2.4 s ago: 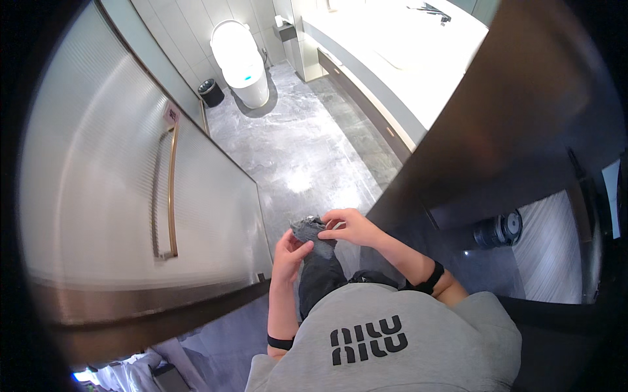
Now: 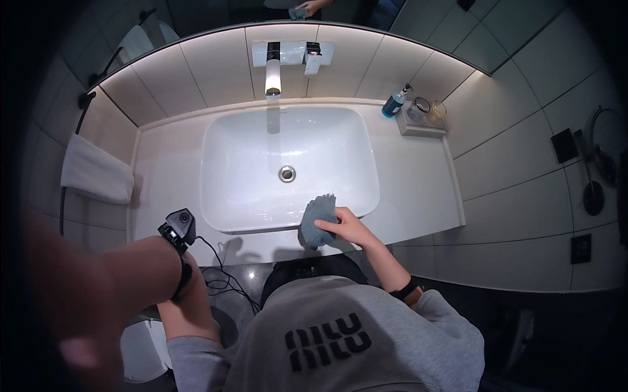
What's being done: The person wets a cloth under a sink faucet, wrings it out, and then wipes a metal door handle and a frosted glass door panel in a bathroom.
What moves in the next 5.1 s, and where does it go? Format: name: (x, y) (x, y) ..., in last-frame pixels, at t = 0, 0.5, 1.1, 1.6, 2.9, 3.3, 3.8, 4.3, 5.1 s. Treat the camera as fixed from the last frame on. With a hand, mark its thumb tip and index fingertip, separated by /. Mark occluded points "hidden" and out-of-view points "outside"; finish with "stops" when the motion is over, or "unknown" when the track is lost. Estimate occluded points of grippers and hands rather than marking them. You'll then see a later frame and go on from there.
gray-blue cloth: (318, 221) (326, 201) (334, 193) (329, 183) (314, 182) (315, 179) stops
right hand: (318, 222)/(314, 220) (324, 204)/(321, 203) (332, 194)/(330, 193) (327, 185)/(324, 184) (326, 166)/(319, 159) (322, 176)/(317, 152) (325, 178)/(316, 152) (324, 179)/(316, 153) (325, 184)/(315, 157)

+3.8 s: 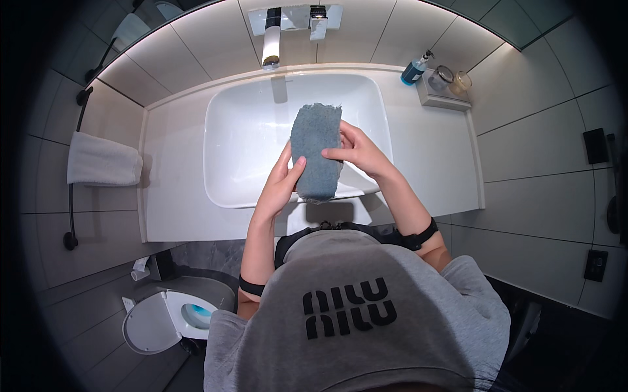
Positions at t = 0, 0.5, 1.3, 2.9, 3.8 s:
gray-blue cloth: (317, 152) (316, 155) (315, 150) (288, 159) (289, 160)
left hand: (304, 157)/(297, 136) (305, 157)/(299, 135) (304, 160)/(297, 141) (267, 148)/(276, 145) (269, 150)/(277, 147)

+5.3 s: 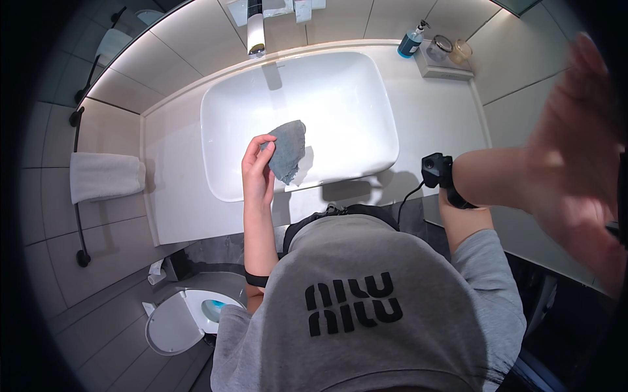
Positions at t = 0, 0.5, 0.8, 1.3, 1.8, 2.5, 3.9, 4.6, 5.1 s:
gray-blue cloth: (286, 151) (301, 127) (278, 97) (274, 88) stops
left hand: (270, 143)/(273, 138) (296, 118)/(290, 106) (266, 90)/(267, 88) (260, 80)/(262, 78) (261, 78)/(266, 76) (258, 78)/(266, 80) (253, 74)/(269, 75) (254, 69)/(275, 80) (260, 76)/(273, 85)

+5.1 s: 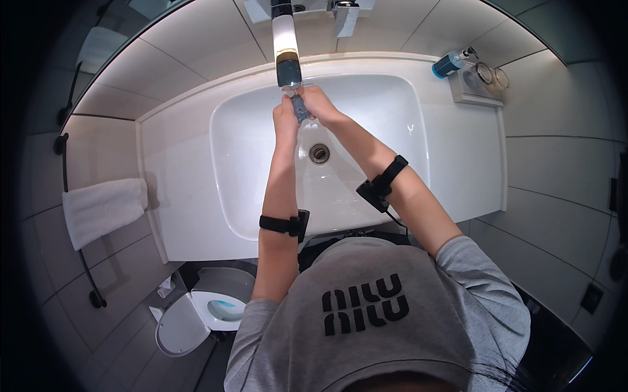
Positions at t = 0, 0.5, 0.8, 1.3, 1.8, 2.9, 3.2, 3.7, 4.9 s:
left hand: (283, 94)/(299, 105) (288, 95)/(293, 98) (289, 91)/(298, 102) (284, 95)/(288, 98) (283, 92)/(294, 105) (295, 84)/(304, 95) (290, 90)/(288, 93) (283, 88)/(301, 89) (290, 80)/(299, 92)
right hand: (296, 85)/(293, 102) (300, 88)/(295, 94) (298, 93)/(302, 105) (297, 90)/(298, 105) (302, 96)/(298, 107) (313, 84)/(293, 90) (301, 90)/(289, 92) (291, 89)/(286, 99) (333, 63)/(335, 56)

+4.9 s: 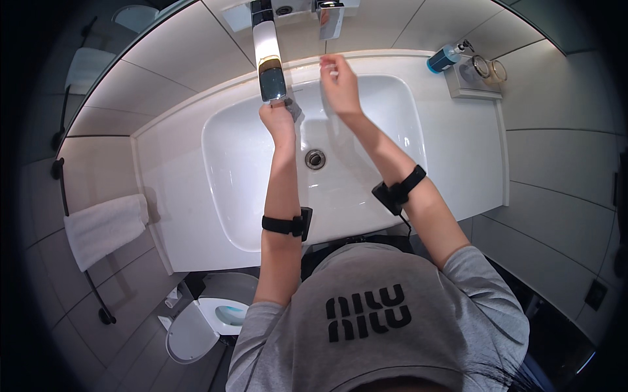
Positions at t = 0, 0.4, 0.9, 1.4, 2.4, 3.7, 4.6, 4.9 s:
gray-blue cloth: (289, 104) (298, 111) (295, 112) (333, 149) (338, 175) (356, 206) (354, 220) (299, 256)
left hand: (279, 88)/(288, 100) (295, 95)/(293, 94) (288, 88)/(294, 98) (318, 125)/(328, 139) (327, 180)/(331, 176) (347, 203)/(345, 195) (346, 226)/(342, 207) (295, 253)/(290, 238)
right hand: (322, 68)/(323, 60) (329, 37)/(331, 32) (322, 38)/(335, 27) (324, 122)/(312, 134) (333, 162)/(334, 173) (356, 217)/(354, 201) (356, 210)/(353, 210) (303, 252)/(300, 245)

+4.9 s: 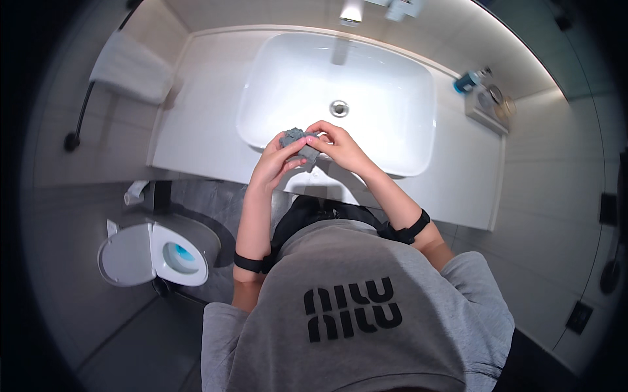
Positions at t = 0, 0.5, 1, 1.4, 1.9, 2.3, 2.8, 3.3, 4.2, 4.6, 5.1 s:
gray-blue cloth: (301, 148) (191, 225) (190, 308) (176, 327) (202, 373) outside outside outside outside outside outside
left hand: (301, 141)/(299, 134) (193, 236)/(181, 223) (190, 310)/(185, 311) (184, 327)/(188, 331) (204, 373)/(208, 375) outside outside outside outside outside outside
right hand: (311, 138)/(308, 136) (190, 206)/(192, 208) (182, 302)/(179, 301) (166, 327)/(165, 326) (194, 378)/(195, 375) (214, 391)/(213, 389) outside outside outside outside outside

